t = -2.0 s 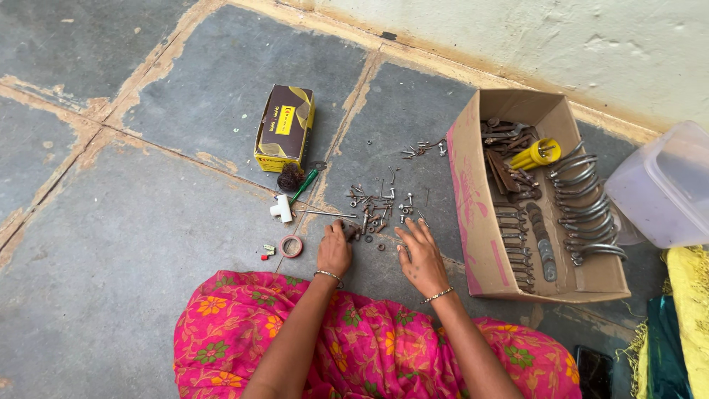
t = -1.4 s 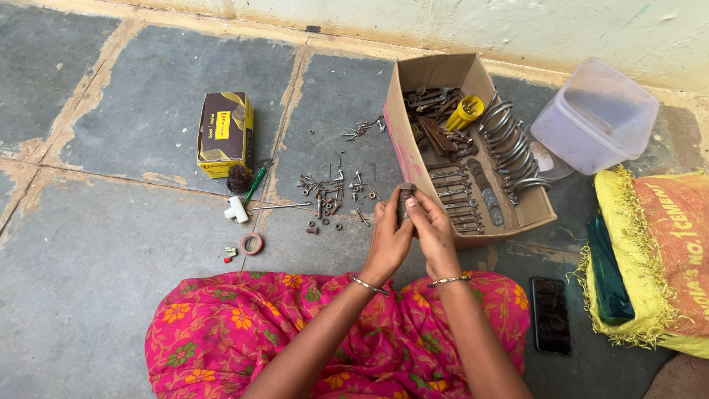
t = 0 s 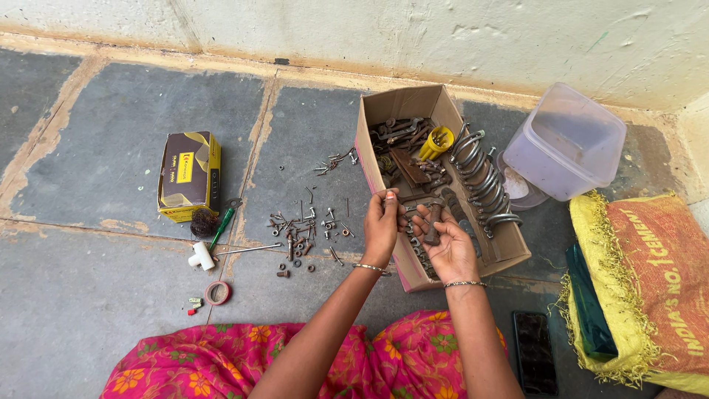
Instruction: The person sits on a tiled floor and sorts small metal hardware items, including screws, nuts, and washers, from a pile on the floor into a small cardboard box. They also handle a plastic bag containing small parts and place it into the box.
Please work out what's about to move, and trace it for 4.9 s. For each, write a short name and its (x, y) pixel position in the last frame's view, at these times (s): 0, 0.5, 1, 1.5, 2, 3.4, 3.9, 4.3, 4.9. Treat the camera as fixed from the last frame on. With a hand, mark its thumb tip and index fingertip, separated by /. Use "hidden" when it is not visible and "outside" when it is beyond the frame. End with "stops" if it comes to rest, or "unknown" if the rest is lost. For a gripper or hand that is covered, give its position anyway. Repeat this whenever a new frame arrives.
large rusty bolt: (432, 224) (436, 201) (424, 162) (415, 125) (404, 114) stops
left hand: (392, 195)/(398, 193) (407, 151)/(407, 156) (397, 141)/(394, 146) (392, 136)/(392, 139) (389, 135)/(389, 138) (379, 158)/(367, 119) (376, 149)/(377, 134) (284, 228)/(285, 217) (295, 277)/(288, 251)
right hand: (438, 225)/(432, 207) (445, 188)/(432, 187) (433, 151)/(424, 152) (422, 123)/(416, 123) (416, 120)/(412, 121) (409, 142)/(409, 132) (388, 193)/(385, 179) (359, 227)/(355, 204) (346, 268)/(348, 238)

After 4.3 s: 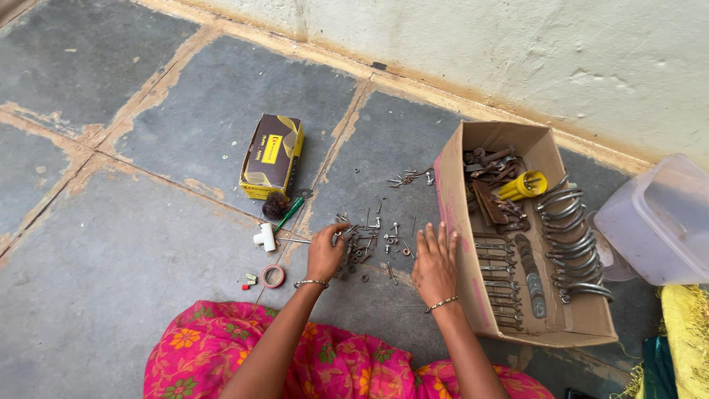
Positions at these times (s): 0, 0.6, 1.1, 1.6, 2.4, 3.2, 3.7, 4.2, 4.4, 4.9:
white plastic T pipe fitting: (266, 237) (266, 237) (266, 237) (266, 237) (294, 242) (284, 247) stops
thin steel rod: (296, 241) (296, 241) (296, 241) (296, 241) (320, 242) (320, 242) (320, 242) (319, 239) (308, 237) (308, 237)
left hand: (344, 235)/(347, 224) (340, 286)/(340, 259) (336, 285)/(336, 255) (339, 284)/(339, 256) (297, 247)/(292, 228) (301, 260)/(293, 232) (349, 285)/(345, 277) (332, 273)/(328, 246) (337, 280)/(328, 247) (337, 284)/(327, 249)
right hand: (421, 257)/(423, 233) (391, 292)/(400, 261) (388, 288)/(397, 257) (393, 286)/(400, 255) (392, 285)/(399, 254) stops

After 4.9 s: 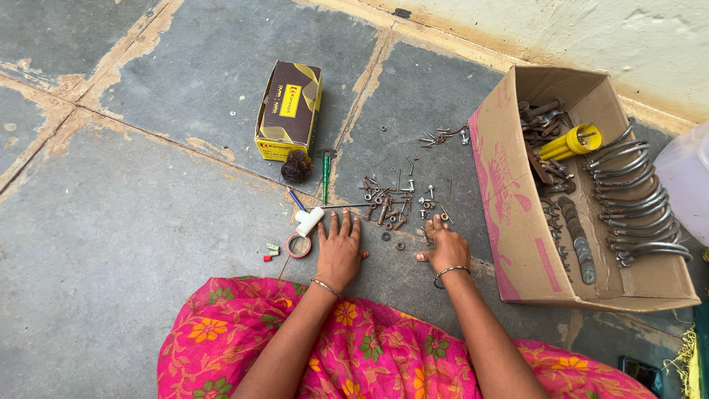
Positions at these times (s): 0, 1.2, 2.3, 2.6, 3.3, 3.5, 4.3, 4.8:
bunch of small silver bolts: (427, 202) (427, 202) (360, 226) (359, 224) (365, 220) (368, 214) (359, 219) (357, 217)
left hand: (366, 254)/(355, 216) (367, 254)/(356, 215) (352, 198)/(370, 207) (348, 196)/(367, 203) (341, 191)/(372, 199) (339, 189)/(372, 202) (335, 191)/(367, 196) (334, 191)/(365, 196)
right hand: (419, 258)/(426, 222) (445, 195)/(443, 187) (411, 203)/(404, 183) (412, 206)/(407, 195) (389, 195)/(381, 189) (376, 205)/(368, 199) (394, 192)/(387, 183) (424, 212)/(423, 202)

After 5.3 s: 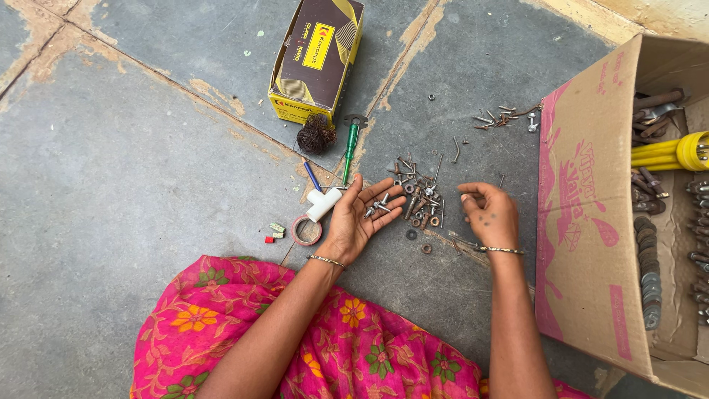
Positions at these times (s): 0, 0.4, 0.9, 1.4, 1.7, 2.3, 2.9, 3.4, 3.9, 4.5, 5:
bunch of small silver bolts: (378, 206) (379, 206) (381, 206) (380, 209) (365, 210) (352, 213) (365, 199) (364, 198) (376, 197) (390, 205) hidden
slim rusty anchor bolt: (411, 206) (411, 206) (411, 206) (411, 206) (411, 206) (411, 206) (432, 202) (447, 199) stops
left hand: (355, 174)/(392, 182) (354, 175)/(391, 182) (352, 174)/(393, 182) (353, 175)/(393, 181) (348, 175)/(377, 188) (348, 171)/(349, 207) (327, 170)/(373, 169) (328, 170)/(371, 167) (370, 180)/(386, 175) (354, 173)/(349, 154) (256, 132)/(254, 121)
right hand: (464, 198)/(461, 189) (432, 192)/(435, 183) (436, 191)/(434, 176) (419, 196)/(412, 187) (439, 189)/(432, 180) (478, 182)/(473, 175) (396, 217)/(405, 190) (432, 214)/(448, 178) (384, 209)/(385, 185) (399, 212)/(397, 196) (305, 105)/(319, 75)

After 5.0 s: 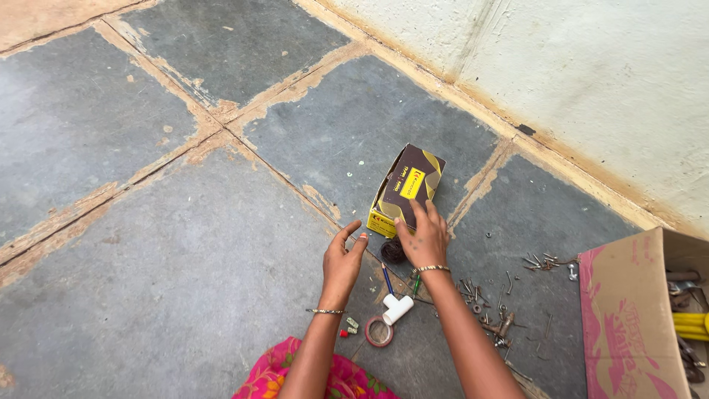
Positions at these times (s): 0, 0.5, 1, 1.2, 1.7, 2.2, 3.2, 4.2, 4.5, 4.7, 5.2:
small yellow and brown cardboard box: (407, 191) (404, 192) (403, 202) (402, 200) (401, 206) (400, 210) (399, 212) (400, 219) (396, 213) (397, 211) (412, 216)
small printed plastic bag: hidden hidden hidden hidden hidden hidden hidden hidden (389, 178) (402, 178) (462, 259)
left hand: (363, 237)/(357, 226) (364, 229)/(359, 216) (376, 237)/(368, 219) (377, 236)/(370, 219) (382, 234)/(370, 219) (377, 242)/(382, 227) (385, 246)/(373, 220) (382, 247)/(373, 220) (382, 244)/(372, 218) (383, 240)/(372, 217) (451, 278)/(448, 257)
right hand: (399, 221)/(412, 201) (375, 201)/(402, 171) (371, 217)/(409, 176) (374, 213)/(409, 175) (417, 202)/(434, 174) (476, 226)/(464, 209) (461, 210)/(461, 202) (386, 181)/(388, 186) (394, 175)/(394, 179) (414, 174)/(409, 167) (475, 262)/(468, 264)

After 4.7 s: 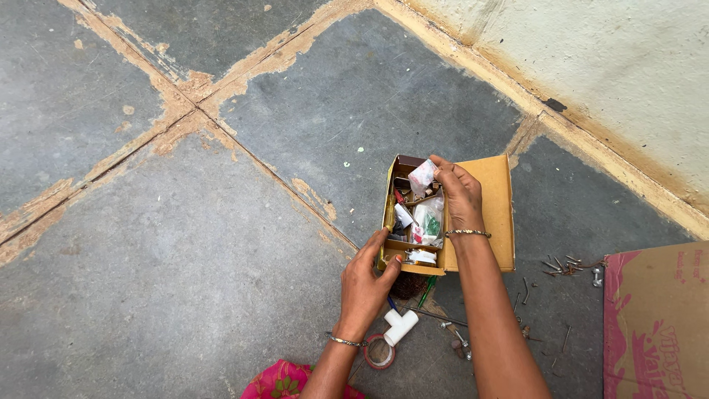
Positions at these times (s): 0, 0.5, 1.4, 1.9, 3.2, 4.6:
small yellow and brown cardboard box: (414, 214) (431, 222) stops
small printed plastic bag: (422, 176) (501, 294) (505, 346) (504, 344) (505, 340) (524, 340)
left hand: (399, 257)/(385, 227) (490, 325)/(486, 298) (487, 336)/(492, 335) (484, 333)/(491, 336) (466, 322)/(473, 325) (459, 316)/(484, 330)
right hand: (436, 172)/(431, 163) (514, 294)/(505, 294) (512, 348)/(507, 340) (521, 345)/(507, 341) (539, 357)/(540, 362) (535, 356)/(530, 355)

